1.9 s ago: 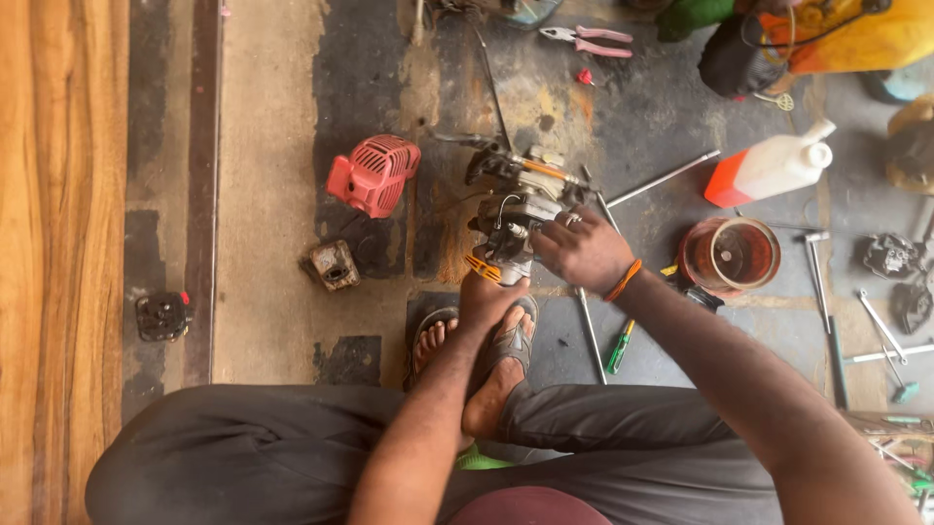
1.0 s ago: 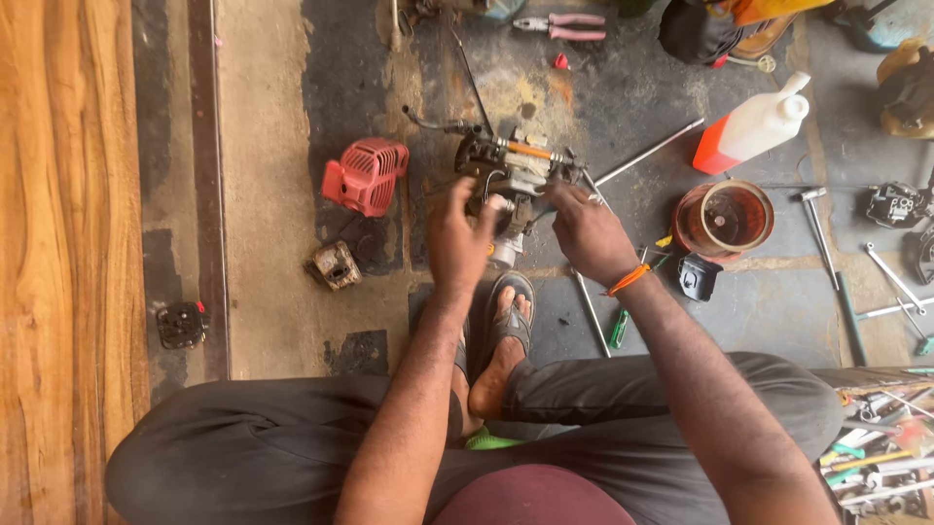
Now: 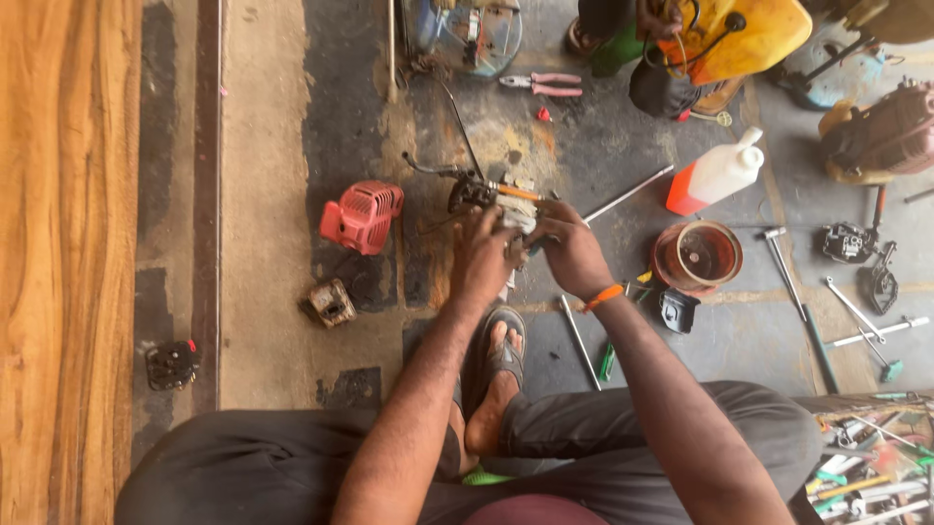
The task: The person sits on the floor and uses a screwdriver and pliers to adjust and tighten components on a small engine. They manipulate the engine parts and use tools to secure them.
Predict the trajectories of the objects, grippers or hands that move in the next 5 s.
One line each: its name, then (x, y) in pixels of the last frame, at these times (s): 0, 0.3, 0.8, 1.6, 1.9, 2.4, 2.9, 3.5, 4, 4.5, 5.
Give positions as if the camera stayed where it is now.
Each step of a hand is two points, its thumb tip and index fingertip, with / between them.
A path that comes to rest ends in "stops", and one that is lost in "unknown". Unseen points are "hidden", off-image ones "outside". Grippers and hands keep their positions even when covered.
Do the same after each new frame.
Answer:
blue T-handle screwdriver: (536, 242) (537, 244) (543, 248) (544, 246) (548, 244) (540, 249) (541, 246) (555, 246) stops
left hand: (525, 255)/(520, 231) (533, 257)/(529, 248) (537, 260)/(540, 245) (537, 255)/(529, 250) (537, 255)/(532, 249) stops
right hand: (539, 236)/(535, 227) (545, 244)/(537, 234) (554, 242)/(541, 237) (549, 243)/(540, 243) (551, 247)/(551, 229) (546, 235)/(537, 227) (545, 242)/(553, 242) (561, 246)/(559, 228) (556, 244)/(574, 234) (572, 246)/(566, 226) (558, 249)/(558, 233)

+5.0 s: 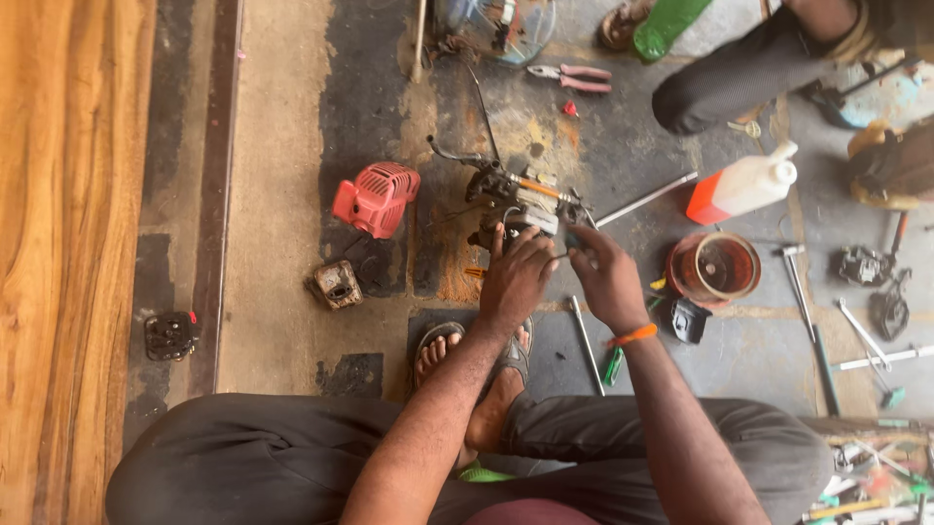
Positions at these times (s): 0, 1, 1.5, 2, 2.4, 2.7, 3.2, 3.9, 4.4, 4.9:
blue T-handle screwdriver: (578, 248) (573, 247) (574, 239) (563, 253) (565, 250) (550, 243) (539, 236) (415, 169) (394, 175) (595, 238)
left hand: (555, 257)/(551, 251) (551, 260)/(547, 248) (547, 255)/(546, 246) (550, 259)/(551, 248) (533, 238)/(536, 218) (542, 258)/(540, 255) (546, 252)/(530, 240) (433, 171)/(437, 188) (419, 185)/(412, 196) (582, 255)/(583, 248)
right hand: (576, 249)/(577, 233) (587, 238)/(590, 221) (571, 248)/(580, 230) (573, 245)/(561, 234) (570, 252)/(569, 237) (573, 254)/(589, 228) (525, 284)/(532, 271) (468, 308)/(455, 320) (435, 315)/(438, 316) (600, 249)/(590, 244)

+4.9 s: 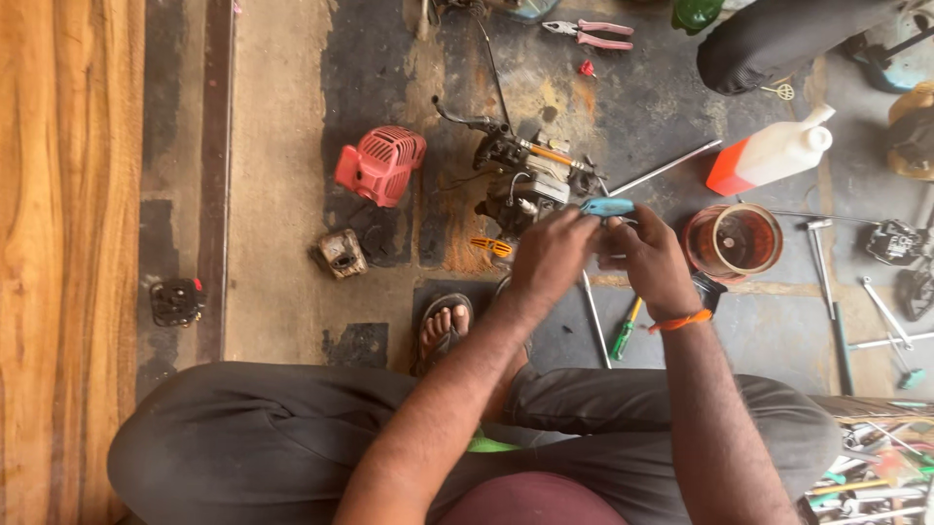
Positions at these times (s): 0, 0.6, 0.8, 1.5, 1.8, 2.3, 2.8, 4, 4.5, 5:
blue T-handle screwdriver: (607, 209) (602, 187) (571, 212) (541, 200) (537, 202) (537, 202) (528, 202) hidden hidden hidden
left hand: (593, 226)/(594, 219) (523, 233)/(478, 203) (523, 257)/(505, 246) (519, 274)/(501, 265) (523, 274)/(507, 267) (524, 275)/(509, 266) (524, 267)/(497, 263) (525, 278)/(505, 275) (546, 288)/(495, 277) (547, 279)/(528, 256)
right hand: (612, 220)/(602, 216) (593, 194)/(593, 192) (564, 223)/(572, 206) (535, 212)/(551, 211) (528, 209)/(549, 209) (529, 198)/(547, 199) (524, 210)/(519, 188) (506, 206)/(518, 204) (502, 198)/(514, 193) (505, 204)/(516, 201)

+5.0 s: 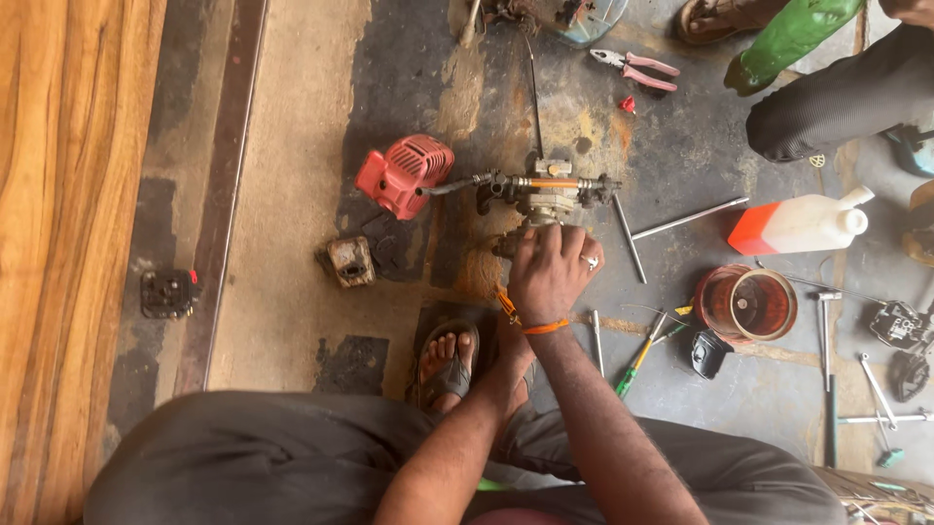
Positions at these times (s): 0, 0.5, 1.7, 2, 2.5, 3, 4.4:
left hand: (555, 311)/(538, 284) (562, 312)/(546, 287) (542, 299)/(528, 289) (535, 294)/(495, 248) (552, 243)/(551, 229) (552, 245)/(553, 231) (537, 247)/(548, 228)
right hand: (531, 237)/(542, 235) (538, 248)/(549, 252) (548, 248)/(544, 209) (567, 242)/(546, 238) (566, 239)/(559, 221) (560, 233)/(553, 232) (560, 241)/(548, 243)

